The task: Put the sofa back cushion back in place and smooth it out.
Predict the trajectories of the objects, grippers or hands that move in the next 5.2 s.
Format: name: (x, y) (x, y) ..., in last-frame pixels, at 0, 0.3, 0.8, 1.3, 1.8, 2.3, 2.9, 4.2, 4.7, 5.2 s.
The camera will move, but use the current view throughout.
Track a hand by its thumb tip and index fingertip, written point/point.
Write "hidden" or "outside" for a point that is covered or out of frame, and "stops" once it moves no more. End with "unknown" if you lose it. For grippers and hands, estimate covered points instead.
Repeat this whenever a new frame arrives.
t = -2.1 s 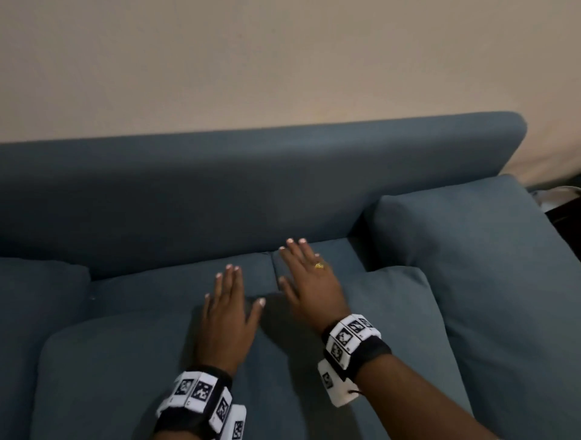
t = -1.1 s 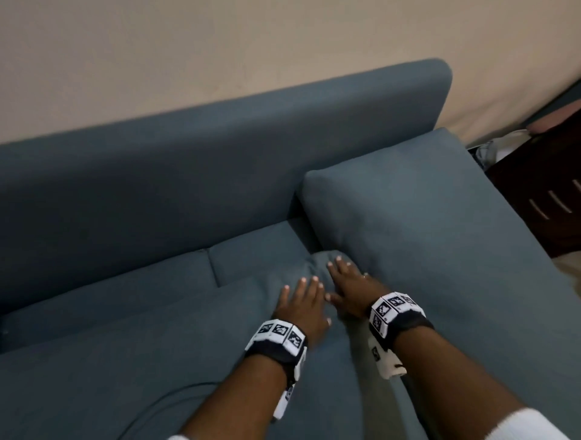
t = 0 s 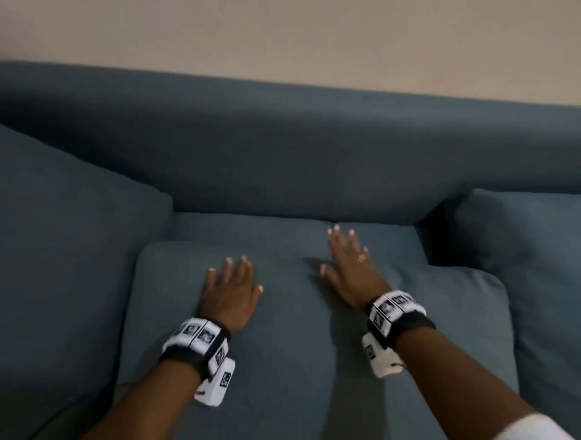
left hand: (269, 281)/(258, 255) (194, 276)/(183, 253) (123, 283)/(112, 268) (169, 326)/(148, 300) (269, 351)/(261, 314) (393, 357)/(375, 312) (479, 367)/(471, 324) (335, 411)/(326, 361) (208, 394)/(197, 354) (112, 408)/(101, 375)
right hand: (326, 265)/(332, 236) (246, 281)/(256, 249) (148, 276)/(153, 238) (197, 332)/(207, 288) (281, 344)/(288, 303) (407, 345)/(413, 307) (490, 351)/(496, 316) (366, 399)/(377, 353) (228, 394)/(246, 345) (136, 418)/(133, 374)

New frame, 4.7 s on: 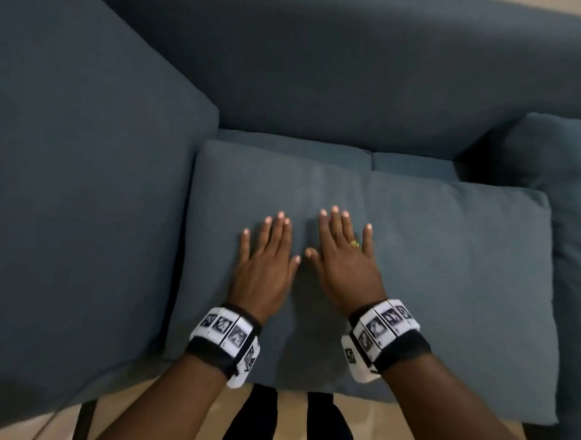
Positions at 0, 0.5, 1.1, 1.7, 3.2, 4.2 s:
left hand: (289, 253)/(277, 219) (199, 260)/(184, 235) (231, 311)/(214, 280) (378, 331)/(368, 292) (511, 388)/(541, 360) (289, 361)/(280, 326)
right hand: (313, 249)/(325, 214) (222, 268)/(220, 230) (260, 317)/(257, 276) (392, 327)/(404, 287) (527, 390)/(548, 363) (307, 371)/(308, 338)

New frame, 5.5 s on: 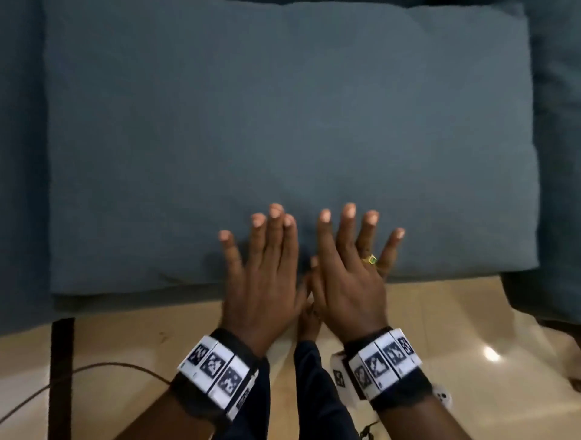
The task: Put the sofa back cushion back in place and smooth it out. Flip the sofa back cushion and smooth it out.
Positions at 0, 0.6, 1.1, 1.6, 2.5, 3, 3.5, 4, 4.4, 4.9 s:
blue-grey zippered sofa back cushion: (290, 145) (290, 145) (290, 145) (290, 145) (339, 44) (330, 21) outside outside outside outside
left hand: (297, 265)/(272, 221) (445, 259)/(474, 216) (477, 283)/(492, 241) (281, 263)/(291, 293) outside outside outside outside outside outside
right hand: (308, 254)/(314, 215) (448, 252)/(496, 216) (515, 264)/(538, 241) (383, 259)/(360, 282) outside outside outside outside unknown

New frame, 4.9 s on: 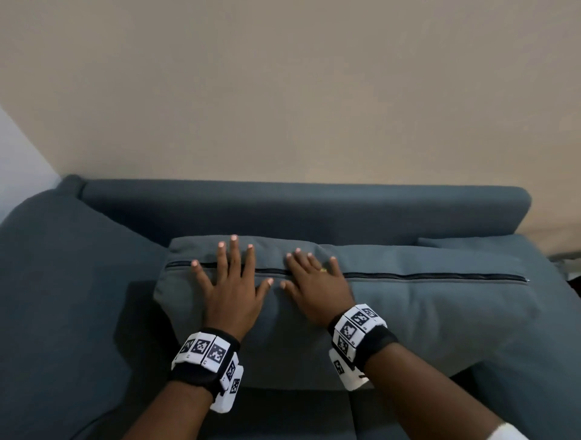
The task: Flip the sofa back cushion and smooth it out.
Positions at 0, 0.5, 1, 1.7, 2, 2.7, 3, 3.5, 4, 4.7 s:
blue-grey zippered sofa back cushion: (345, 313) (320, 318) (298, 312) (301, 308) (302, 319) (317, 310) (327, 308) (346, 305) (351, 300) (314, 300)
left hand: (269, 278)/(250, 252) (318, 266)/(287, 261) (432, 305)/(397, 260) (454, 343)/(427, 294) (442, 314)/(419, 276) (293, 269)/(280, 245) (236, 276)/(236, 253) (180, 260)/(187, 249) (165, 262)/(176, 257) (177, 272)/(177, 282)
right hand: (286, 274)/(290, 245) (359, 260)/(366, 232) (452, 267)/(452, 242) (516, 276)/(517, 260) (507, 277)/(500, 258) (396, 250)/(402, 229) (321, 246)/(330, 225) (223, 254)/(239, 229) (177, 294)/(181, 258) (466, 292)/(498, 279)

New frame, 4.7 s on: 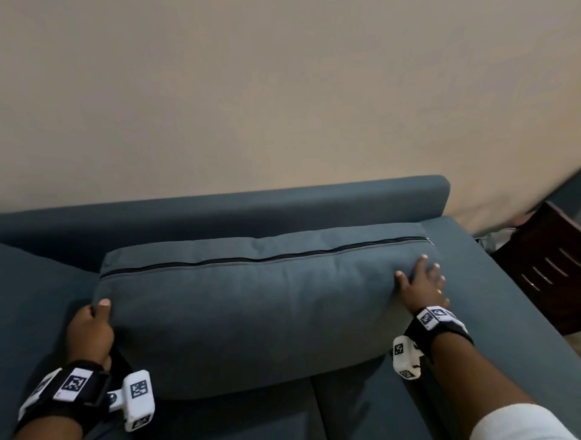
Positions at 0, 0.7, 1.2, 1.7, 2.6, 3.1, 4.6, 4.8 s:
blue-grey zippered sofa back cushion: (263, 304) (309, 342) (307, 435) (287, 372) stops
left hand: (105, 297)/(109, 309) (30, 431)/outside (84, 426)/(74, 437) (173, 438)/(155, 435) (156, 326)/(137, 319) (208, 325)/(195, 315) (363, 312)/(349, 287) (369, 305)/(356, 281)
right hand: (393, 272)/(417, 256) (474, 318)/(473, 335) (432, 314)/(436, 319) (314, 356)/(326, 319) (183, 316)/(185, 295) (224, 322)/(224, 305) (365, 286)/(371, 274) (368, 293)/(370, 274)

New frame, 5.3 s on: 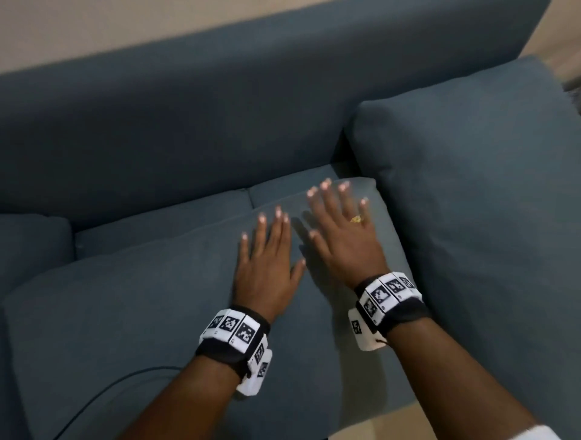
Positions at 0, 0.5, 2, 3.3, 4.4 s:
left hand: (301, 257)/(285, 220) (213, 293)/(197, 257) (56, 398)/(10, 381) (339, 299)/(317, 259) (267, 370)/(243, 339)
right hand: (310, 237)/(315, 199) (235, 271)/(242, 232) (100, 373)/(86, 332) (352, 276)/(353, 236) (301, 355)/(300, 316)

